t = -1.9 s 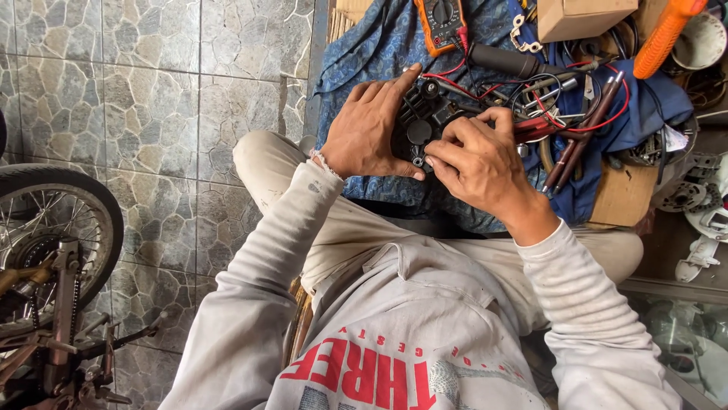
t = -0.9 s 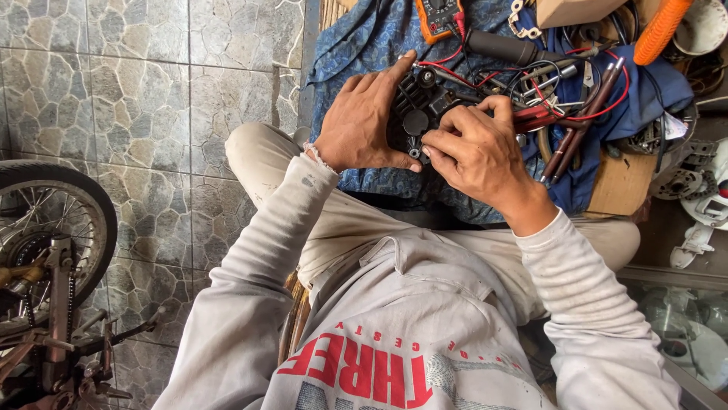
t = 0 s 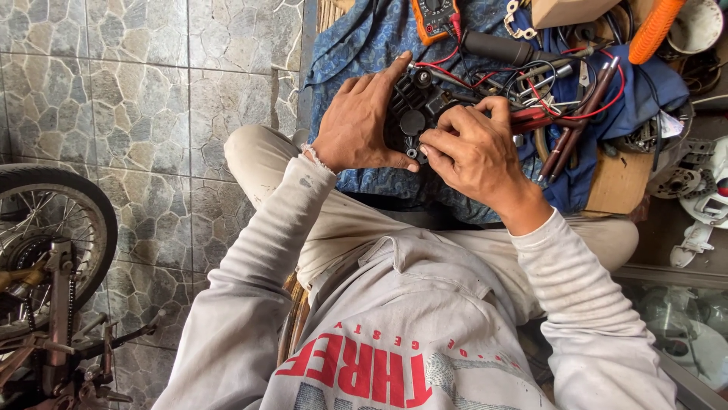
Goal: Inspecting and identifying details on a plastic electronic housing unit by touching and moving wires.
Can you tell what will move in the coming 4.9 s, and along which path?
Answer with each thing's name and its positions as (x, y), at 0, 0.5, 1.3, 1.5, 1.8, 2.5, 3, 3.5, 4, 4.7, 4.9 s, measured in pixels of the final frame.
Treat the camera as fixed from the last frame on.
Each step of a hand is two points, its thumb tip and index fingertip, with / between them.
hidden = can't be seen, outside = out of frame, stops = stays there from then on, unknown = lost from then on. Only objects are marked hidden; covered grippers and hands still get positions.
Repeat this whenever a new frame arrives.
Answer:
red-handled hand tool: (522, 120) (524, 125) (528, 133) (529, 136) (530, 138) (533, 133) (533, 133) (534, 145) (537, 155) (542, 159) (544, 159)
left hand: (415, 175)/(404, 53) (413, 177)/(403, 54) (421, 171)/(395, 54) (426, 170)/(391, 57) (426, 166)/(388, 57) (429, 165)/(389, 59) (429, 165)/(388, 59) (435, 165)/(383, 67) (443, 157)/(382, 71) (434, 154)/(373, 81) (438, 161)/(373, 87)
right hand: (427, 143)/(427, 143) (428, 147)/(427, 144) (430, 143)/(429, 140) (430, 142)/(431, 138) (431, 143)/(432, 139) (433, 139)/(433, 137) (435, 140)/(435, 135) (436, 143)/(438, 138) (439, 142)/(442, 138) (447, 138)/(449, 131) (448, 134)/(452, 129)

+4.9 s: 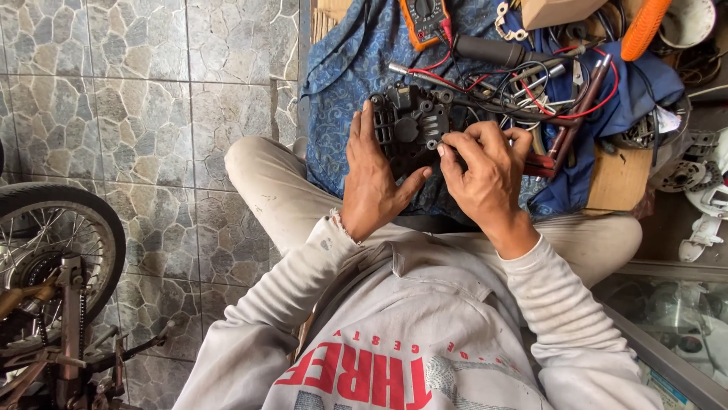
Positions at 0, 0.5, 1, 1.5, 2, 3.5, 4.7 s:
red-handled hand tool: (535, 164) (536, 164) (534, 155) (505, 175) (484, 176) (525, 164) (512, 175)
left hand: (432, 169)/(364, 100) (434, 179)/(362, 113) (431, 183)/(363, 114) (360, 156)/(342, 81) (386, 149)/(381, 142) (395, 147)/(352, 108) (407, 181)/(368, 93)
right hand: (440, 143)/(444, 137) (443, 141)/(446, 135) (441, 135)/(444, 128) (483, 171)/(487, 164) (462, 171)/(468, 165) (433, 146)/(436, 139) (422, 161)/(424, 151)

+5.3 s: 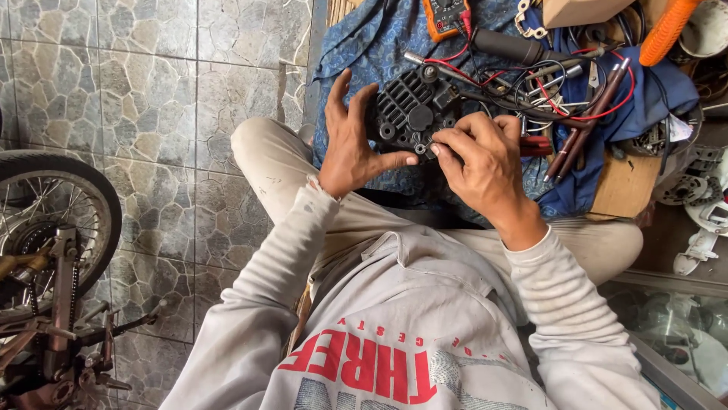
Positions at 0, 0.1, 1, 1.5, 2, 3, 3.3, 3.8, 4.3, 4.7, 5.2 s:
red-handled hand tool: (530, 145) (527, 141) (528, 150) (530, 146) (533, 152) (545, 156) (546, 154) (547, 148) (544, 150) (542, 146) (539, 143)
left hand: (419, 164)/(376, 86) (417, 161)/(378, 80) (416, 161)/(379, 82) (417, 160)/(378, 79) (418, 161)/(379, 78) (443, 162)/(379, 69) (447, 149)/(380, 73) (441, 150)/(382, 72) (440, 154)/(370, 78) (430, 157)/(382, 72) (429, 161)/(385, 76)
right hand: (435, 146)/(435, 138) (432, 146)/(432, 140) (431, 144)/(429, 141) (431, 141)/(430, 140) (436, 142)/(438, 135) (450, 132)/(451, 123) (447, 134)/(450, 128) (448, 135)/(447, 133) (444, 133)/(444, 133) (441, 140)/(441, 137) (438, 141)/(440, 139)

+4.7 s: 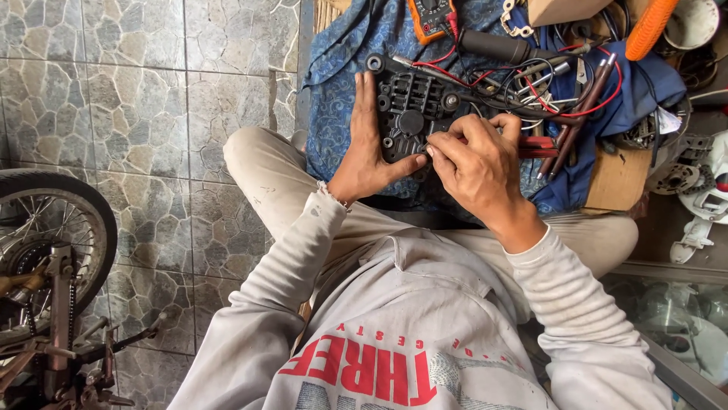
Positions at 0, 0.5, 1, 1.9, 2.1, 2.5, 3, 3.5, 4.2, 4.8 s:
red-handled hand tool: (531, 147) (529, 144) (527, 141) (525, 141) (523, 140) (522, 134) (519, 132) (545, 148) (530, 158) (533, 171)
left hand: (422, 160)/(370, 78) (421, 164)/(373, 81) (418, 162)/(373, 82) (424, 167)/(371, 78) (423, 168)/(371, 79) (414, 166)/(377, 79) (413, 168)/(377, 80) (424, 182)/(412, 136) (420, 167)/(355, 82) (433, 169)/(350, 83)
right hand: (431, 143)/(431, 141) (429, 144)/(430, 143) (426, 146)/(427, 142) (426, 143)/(426, 143) (426, 143)/(427, 144) (427, 144)/(423, 141) (427, 151)/(424, 149) (448, 151)/(448, 141) (435, 148)/(433, 143) (442, 148)/(444, 143)

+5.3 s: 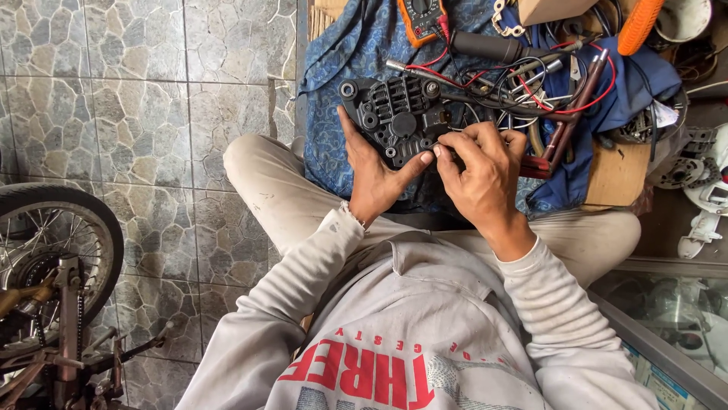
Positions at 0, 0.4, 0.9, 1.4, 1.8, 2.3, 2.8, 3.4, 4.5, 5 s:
red-handled hand tool: (530, 166) (527, 134) (525, 136) (526, 140) (525, 141) (525, 146) (526, 150) (530, 150) (531, 157) (532, 158)
left hand: (432, 158)/(334, 104) (424, 163)/(345, 76) (415, 162)/(354, 78) (414, 163)/(354, 78) (413, 164)/(354, 80) (415, 165)/(356, 81) (423, 163)/(349, 76) (426, 159)/(341, 88) (435, 153)/(339, 94) (435, 153)/(338, 96)

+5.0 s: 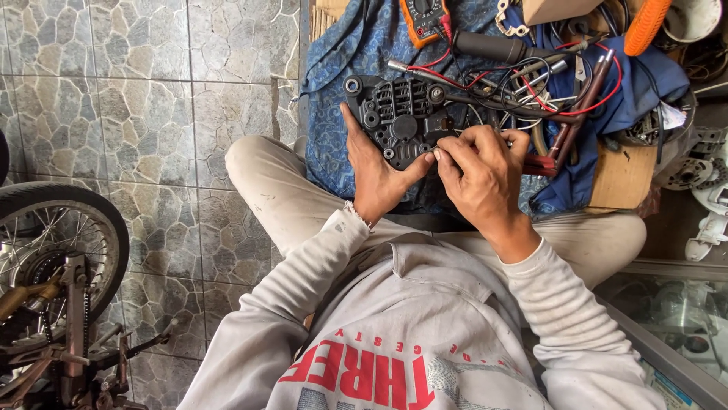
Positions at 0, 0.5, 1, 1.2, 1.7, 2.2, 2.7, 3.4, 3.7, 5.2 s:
red-handled hand tool: (533, 164) (535, 161) (534, 163) (533, 161) (533, 161) (533, 162) (534, 160) (536, 159) (538, 158) (545, 144)

